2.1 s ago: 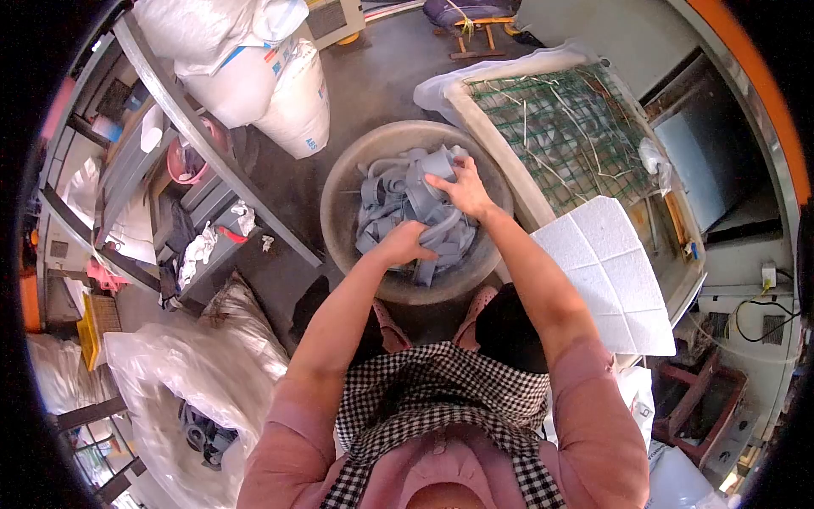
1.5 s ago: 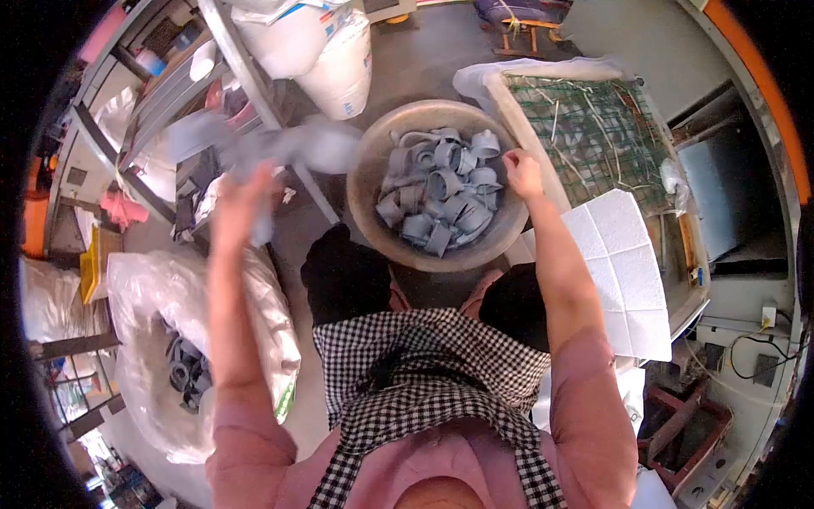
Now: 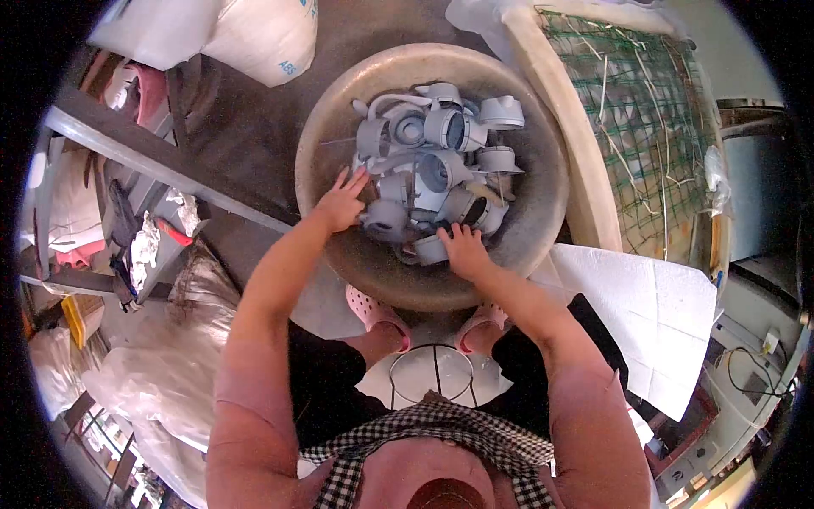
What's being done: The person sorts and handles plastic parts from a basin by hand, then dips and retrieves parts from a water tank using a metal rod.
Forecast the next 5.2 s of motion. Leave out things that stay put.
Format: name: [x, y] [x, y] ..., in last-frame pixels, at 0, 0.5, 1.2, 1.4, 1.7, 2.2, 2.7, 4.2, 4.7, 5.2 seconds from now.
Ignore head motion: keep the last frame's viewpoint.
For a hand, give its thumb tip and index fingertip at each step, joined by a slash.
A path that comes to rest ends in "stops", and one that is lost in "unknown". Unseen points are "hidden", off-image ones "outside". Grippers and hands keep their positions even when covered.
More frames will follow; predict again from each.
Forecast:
bunch of grey plastic ring handles: [417, 224] [462, 232] [525, 248] [511, 253] [449, 216] [434, 208] [266, 310] hidden hidden hidden
bunch of grey plastic ring handles: hidden hidden hidden hidden hidden hidden hidden [445, 218] [422, 220] [420, 199]
left hand: [360, 220]/[354, 208] [423, 276]/[431, 239] [469, 346]/[490, 309] [476, 348]/[492, 304] [446, 280]/[465, 241] [429, 245]/[440, 213] [314, 363]/[321, 313] [418, 203]/[428, 182] [379, 210]/[390, 188] [385, 184]/[391, 172]
right hand: [456, 251]/[443, 226] [494, 235]/[482, 199] [561, 238]/[548, 233] [585, 218]/[548, 227] [491, 292]/[454, 257] [439, 294]/[435, 233] [380, 366]/[374, 280] [465, 206]/[461, 213] [461, 235]/[463, 210] [457, 186]/[458, 183]

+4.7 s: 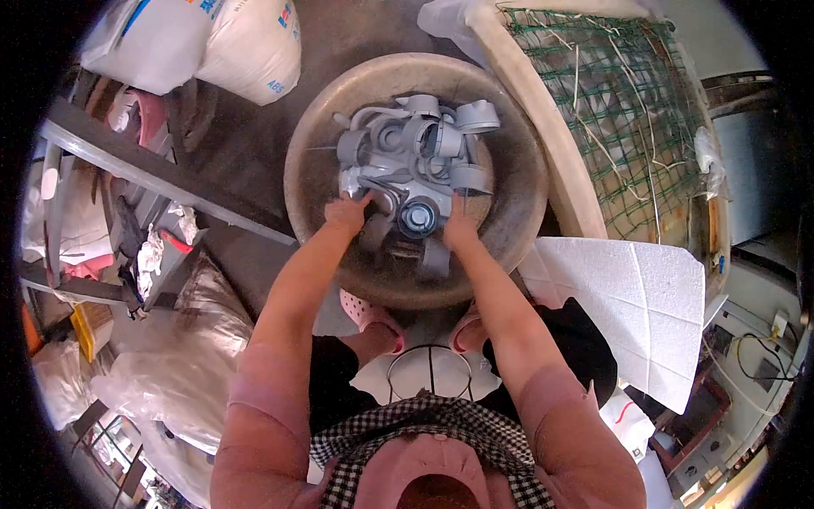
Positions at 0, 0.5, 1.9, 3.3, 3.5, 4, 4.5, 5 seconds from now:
bunch of grey plastic ring handles: [407, 223] [404, 203] [398, 201] [434, 216] [426, 211] [433, 220] [409, 222] [412, 220]
left hand: [365, 215]/[375, 194] [371, 190]/[377, 179] [374, 183]/[394, 180] [455, 305]/[447, 273] [457, 300]/[442, 266] [461, 300]/[439, 272] [459, 285]/[447, 246] [459, 296]/[444, 251]
right hand: [446, 235]/[448, 211] [439, 188]/[441, 185] [509, 209]/[476, 209] [433, 257]/[483, 162] [429, 245]/[493, 156] [413, 232]/[485, 153] [395, 278]/[426, 195] [390, 270]/[433, 163]

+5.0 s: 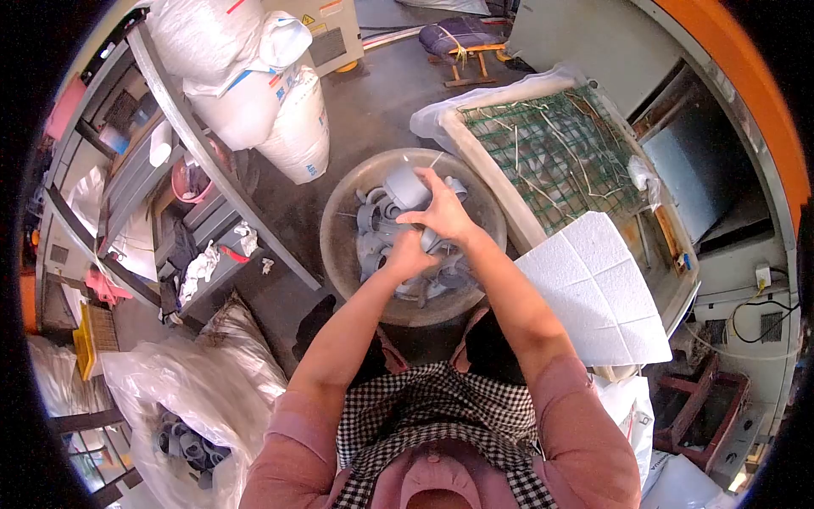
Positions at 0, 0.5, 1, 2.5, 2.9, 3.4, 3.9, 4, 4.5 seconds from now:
bunch of grey plastic ring handles: [410, 206] [410, 206] [397, 198] [397, 202] [397, 205] [378, 240] [153, 417] [154, 444] [160, 457]
grey plastic ring handle: hidden hidden hidden hidden hidden [464, 154] [592, 193] [610, 202] [646, 214]
thin grey plastic sprue: hidden [412, 161] [303, 228] [303, 228] [303, 228] hidden hidden hidden hidden
left hand: [439, 258]/[428, 236] [438, 258]/[425, 244] [417, 214]/[407, 216] [403, 196]/[389, 205] [404, 207]/[388, 199] [386, 245]/[376, 214] [157, 433]/[163, 436] [151, 451]/[158, 452] [153, 464]/[164, 471]
right hand: [400, 221]/[417, 174] [423, 173]/[421, 176] [412, 216]/[423, 225] [402, 223]/[406, 206] [407, 236]/[409, 223] [466, 158]/[460, 162] [585, 208]/[580, 222] [603, 214]/[595, 225] [627, 239]/[623, 226]

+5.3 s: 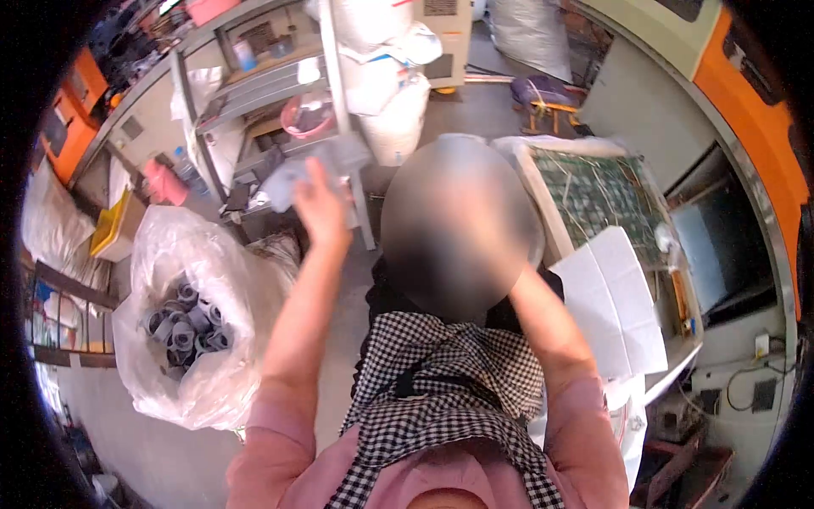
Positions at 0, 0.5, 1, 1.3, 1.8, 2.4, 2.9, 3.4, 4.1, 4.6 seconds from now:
bunch of grey plastic ring handles: [312, 172] [367, 156] [353, 159] [339, 169] [197, 237] [240, 280] [161, 301] hidden hidden hidden
grey plastic ring handle: [552, 175] [445, 147] [434, 145] [429, 150] [525, 160] [236, 240] hidden hidden hidden hidden
white foam board: [610, 305] [610, 305] [610, 305] [610, 305] [610, 305] [610, 305] [610, 305] [610, 305] [610, 305] [602, 332]
left hand: [316, 164]/[322, 172] [401, 163]/[396, 155] [362, 138]/[383, 146] [350, 148]/[370, 153] [193, 226]/[206, 231] [225, 271]/[231, 269] [155, 270]/[146, 285] [381, 204]/[379, 204] [435, 202]/[438, 194] [640, 295]/[656, 281]
right hand: [446, 186]/[452, 186] [405, 189]/[413, 168] [398, 198]/[404, 181] [399, 209]/[401, 199] [516, 187]/[516, 192] [261, 311]/[267, 288] [417, 220]/[417, 218] [487, 240]/[486, 221] [494, 222]/[497, 216] [659, 316]/[650, 319]

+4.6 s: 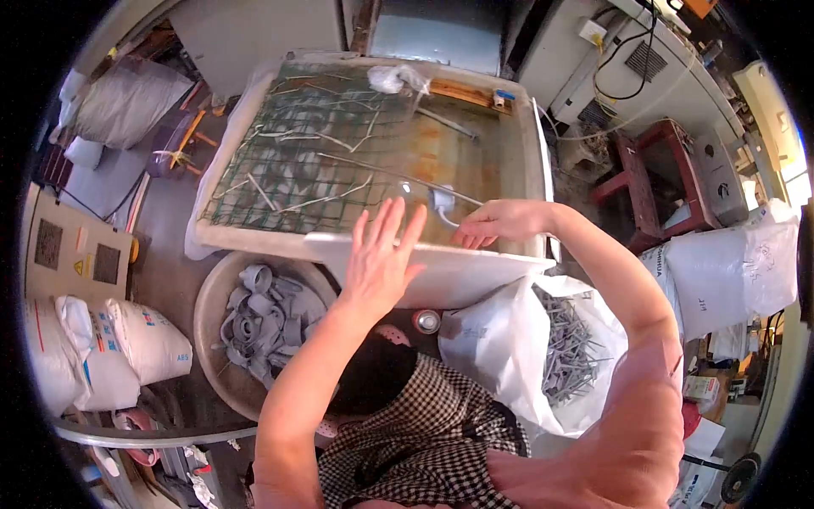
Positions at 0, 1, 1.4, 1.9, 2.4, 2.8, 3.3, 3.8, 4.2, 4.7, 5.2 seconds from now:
white foam board: [439, 270] [416, 284] [415, 280] [413, 275] [429, 274] [432, 274] [425, 273] [420, 265] [426, 270] [441, 268] [440, 276]
grey plastic ring handle with sprue: [444, 204] [451, 203] [440, 225] [446, 240] [464, 235] [458, 207] [427, 186] [435, 216] [411, 194] [411, 194] [420, 203]
long metal rod: [413, 181] [413, 181] [413, 181] [413, 181] [413, 181] [413, 181] [413, 181] [413, 181] [418, 163] [518, 177] [575, 227]
left hand: [414, 259]/[410, 222] [419, 270]/[417, 259] [417, 263]/[414, 256] [417, 263]/[412, 259] [415, 256]/[413, 251] [414, 258]/[412, 252] [413, 260]/[409, 254] [414, 255]/[409, 250] [417, 258]/[415, 255] [425, 258]/[418, 250] [428, 269]/[420, 262]
right hand: [467, 225]/[463, 231] [450, 223]/[445, 215] [455, 239]/[445, 236] [466, 251]/[457, 247] [484, 246]/[475, 241] [472, 222]/[465, 210] [433, 197]/[442, 186] [439, 220]/[451, 220] [467, 199]/[464, 183] [577, 201]/[569, 188] [613, 231]/[607, 221]

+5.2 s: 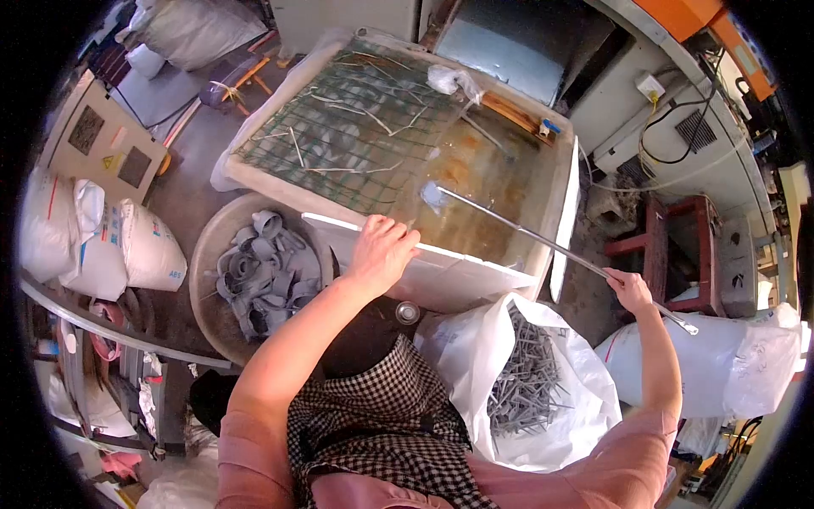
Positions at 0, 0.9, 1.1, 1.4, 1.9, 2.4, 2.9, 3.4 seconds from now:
white foam board: [430, 267] [425, 261] [418, 258] [420, 260] [419, 257] [422, 262] [388, 256] [318, 252]
long metal rod: [566, 253] [492, 219] [482, 208] [505, 224] [466, 195] [465, 205] [481, 234] hidden
left hand: [416, 252]/[410, 242] [413, 246]/[408, 237] [408, 249]/[403, 241] [409, 246]/[404, 240] [404, 244]/[401, 238] [405, 246]/[401, 240] [315, 264]/[303, 232] [246, 333]/[245, 327]
right hand: [612, 279]/[609, 268] [510, 232]/[511, 227] [514, 228]/[513, 223] [538, 242]/[536, 235] [494, 212]/[494, 207] [496, 221]/[495, 214] [539, 257]/[534, 247] [302, 175]/[294, 167]

